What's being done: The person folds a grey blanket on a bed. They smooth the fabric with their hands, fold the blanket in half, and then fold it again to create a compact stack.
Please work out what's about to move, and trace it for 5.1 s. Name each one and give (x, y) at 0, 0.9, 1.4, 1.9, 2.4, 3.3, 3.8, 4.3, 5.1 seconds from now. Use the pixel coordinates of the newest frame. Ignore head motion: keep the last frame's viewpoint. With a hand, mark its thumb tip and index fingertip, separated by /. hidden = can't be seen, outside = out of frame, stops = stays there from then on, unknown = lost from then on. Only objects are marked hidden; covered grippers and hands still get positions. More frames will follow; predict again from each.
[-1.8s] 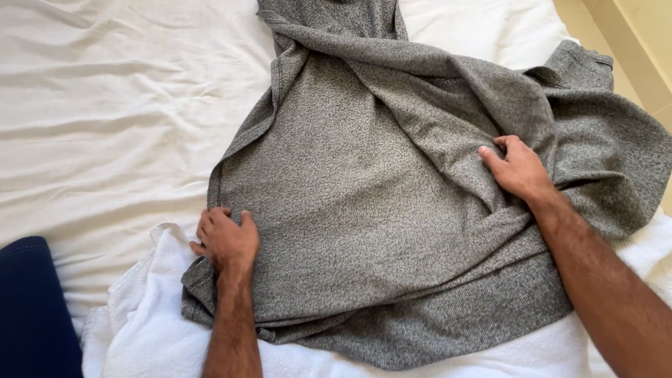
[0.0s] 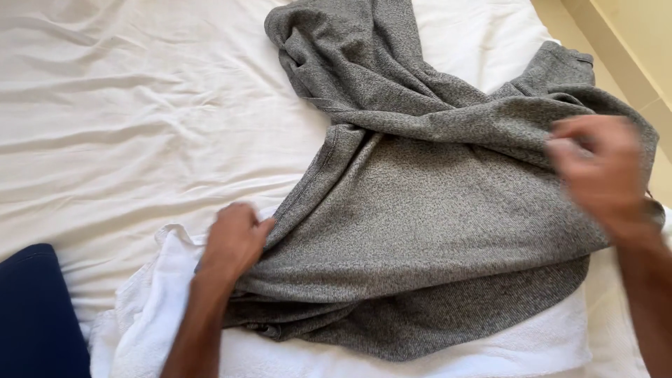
grey blanket: (436, 194) (440, 202) (442, 192) (443, 176) (450, 154) (389, 141) (345, 127) (368, 112) (436, 169)
left hand: (274, 221)/(256, 231) (270, 218)/(268, 222) (326, 217)/(320, 211) (300, 222)/(287, 224) (277, 215)/(264, 218) (219, 187)/(210, 197) (214, 192)/(207, 202) (243, 184)/(213, 170) (279, 224)/(229, 205)

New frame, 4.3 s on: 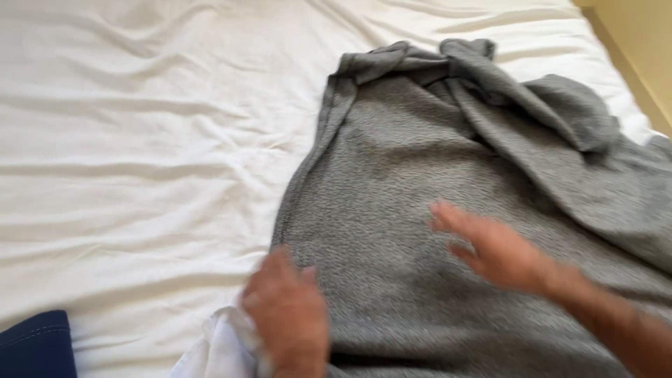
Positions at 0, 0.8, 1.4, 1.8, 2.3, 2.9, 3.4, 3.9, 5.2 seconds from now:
grey blanket: (462, 205) (533, 282) (534, 277) (546, 288) (545, 291) (535, 270) (540, 273) (524, 250) (528, 270)
left hand: (312, 271)/(282, 251) (338, 313)/(282, 280) (339, 323)/(284, 285) (452, 364)/(423, 302) (416, 354)/(373, 295) (350, 303)/(290, 283) (446, 341)/(427, 287) (375, 288)/(343, 255) (377, 303)/(346, 270)
right hand: (449, 253)/(426, 215) (475, 362)/(480, 301) (556, 329)/(585, 284) outside/(468, 323) (479, 376)/(477, 315) (512, 327)/(528, 276) (489, 342)/(486, 283) (506, 291)/(519, 248) (515, 292)/(532, 258)

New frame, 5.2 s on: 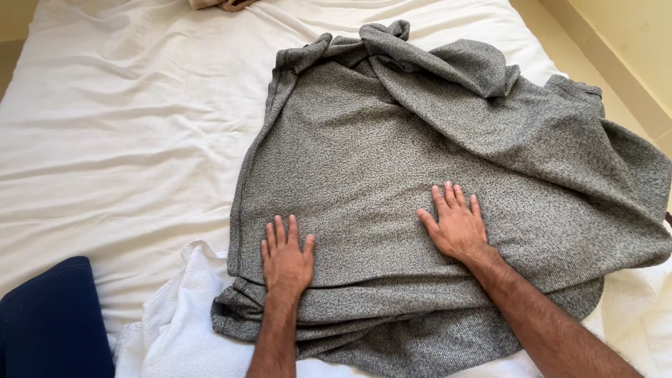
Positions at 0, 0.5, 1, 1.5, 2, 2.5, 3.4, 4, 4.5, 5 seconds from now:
grey blanket: (430, 194) (432, 194) (423, 178) (424, 180) (432, 185) (428, 189) (421, 179) (433, 203) (436, 202) (440, 205)
left hand: (312, 235)/(289, 216) (275, 230)/(241, 221) (363, 219)/(350, 193) (305, 207)/(288, 186) (244, 223)/(229, 209) (236, 216)/(230, 210) (204, 219)/(208, 204) (203, 293)/(199, 288) (352, 246)/(336, 212) (305, 235)/(274, 215)
right hand: (421, 212)/(437, 186) (445, 199)/(478, 174) (386, 221)/(384, 187) (421, 180)/(434, 161) (427, 196)/(426, 182) (419, 200)/(422, 193) (437, 170)/(444, 168) (436, 278)/(445, 267) (387, 242)/(387, 218) (404, 217)/(422, 184)

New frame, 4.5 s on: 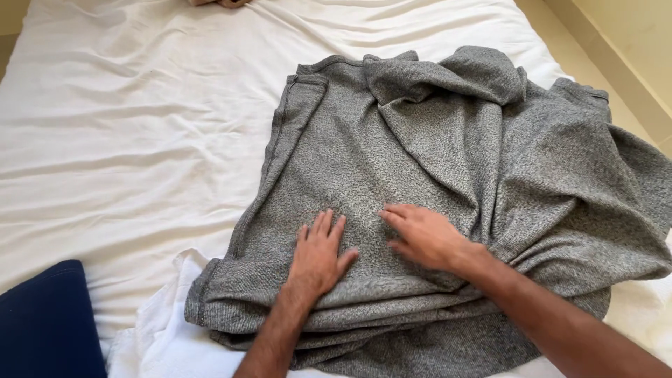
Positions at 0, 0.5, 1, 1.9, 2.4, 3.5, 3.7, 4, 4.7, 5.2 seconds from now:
grey blanket: (441, 205) (445, 208) (440, 204) (437, 198) (441, 201) (441, 212) (436, 213) (437, 210) (437, 204) (431, 191)
left hand: (356, 249)/(340, 215) (309, 237)/(278, 217) (278, 240)/(245, 223) (317, 229)/(294, 206) (284, 225)/(249, 211) (280, 238)/(243, 226) (271, 242)/(230, 234) (302, 242)/(272, 219) (277, 234)/(242, 220) (352, 228)/(327, 198)
right hand: (391, 245)/(391, 221) (408, 219)/(426, 186) (424, 205)/(453, 179) (399, 218)/(407, 185) (423, 204)/(447, 177) (411, 228)/(435, 199) (412, 224)/(445, 198) (390, 237)/(404, 200) (406, 222)/(427, 194) (390, 224)/(393, 184)

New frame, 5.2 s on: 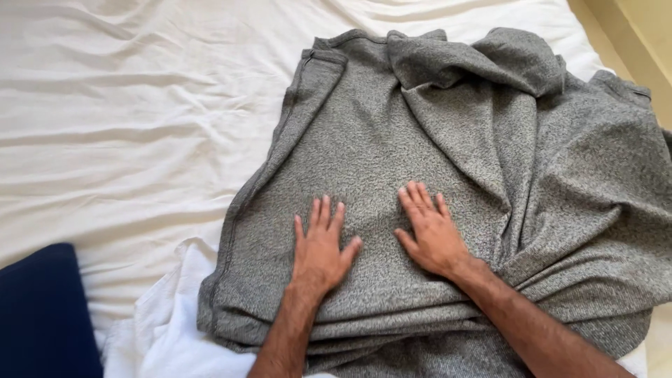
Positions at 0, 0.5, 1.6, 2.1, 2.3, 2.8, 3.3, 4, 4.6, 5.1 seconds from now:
grey blanket: (446, 200) (448, 207) (459, 218) (461, 238) (456, 239) (439, 231) (442, 210) (446, 216) (457, 219) (459, 240)
left hand: (358, 234)/(333, 198) (287, 222)/(254, 198) (195, 236)/(195, 226) (171, 342)/(174, 334) (218, 306)/(178, 305) (269, 180)/(253, 173) (266, 150)/(261, 154) (246, 145)/(240, 150) (306, 227)/(289, 189) (329, 279)/(325, 275)
right hand: (398, 230)/(405, 188) (440, 214)/(473, 168) (461, 194)/(462, 195) (467, 283)/(468, 275) (457, 311)/(458, 294) (423, 221)/(427, 179) (418, 161)/(414, 151) (586, 104)/(585, 105) (425, 254)/(417, 238) (423, 275)/(424, 268)

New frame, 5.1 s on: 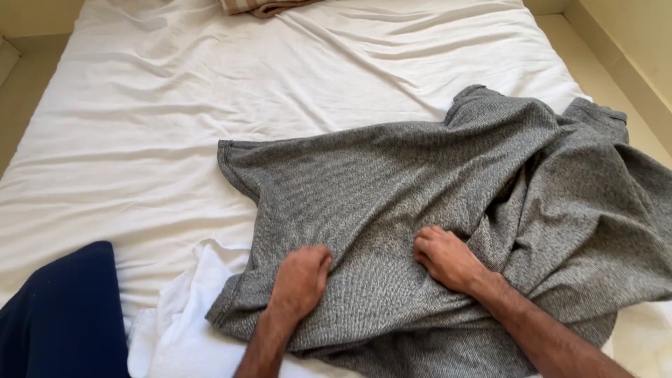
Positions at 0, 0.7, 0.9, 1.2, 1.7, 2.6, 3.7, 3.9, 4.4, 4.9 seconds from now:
grey blanket: (446, 226) (456, 242) (454, 246) (447, 250) (448, 240) (452, 236) (444, 222) (441, 216) (442, 211) (439, 209)
left hand: (329, 260)/(327, 258) (331, 301)/(340, 299) (303, 268)/(304, 269) (274, 260)/(253, 256) (238, 282)/(230, 279) (324, 273)/(316, 274) (280, 213)/(255, 197) (271, 209)/(244, 195) (368, 216)/(358, 188) (313, 192)/(295, 176)
right hand: (416, 260)/(417, 255) (432, 238)/(422, 206) (436, 234)/(437, 228) (446, 236)/(451, 231) (428, 248)/(448, 249) (424, 249)/(439, 254) (422, 185)/(445, 163) (420, 185)/(444, 162) (378, 212)/(377, 185) (392, 192)/(400, 168)

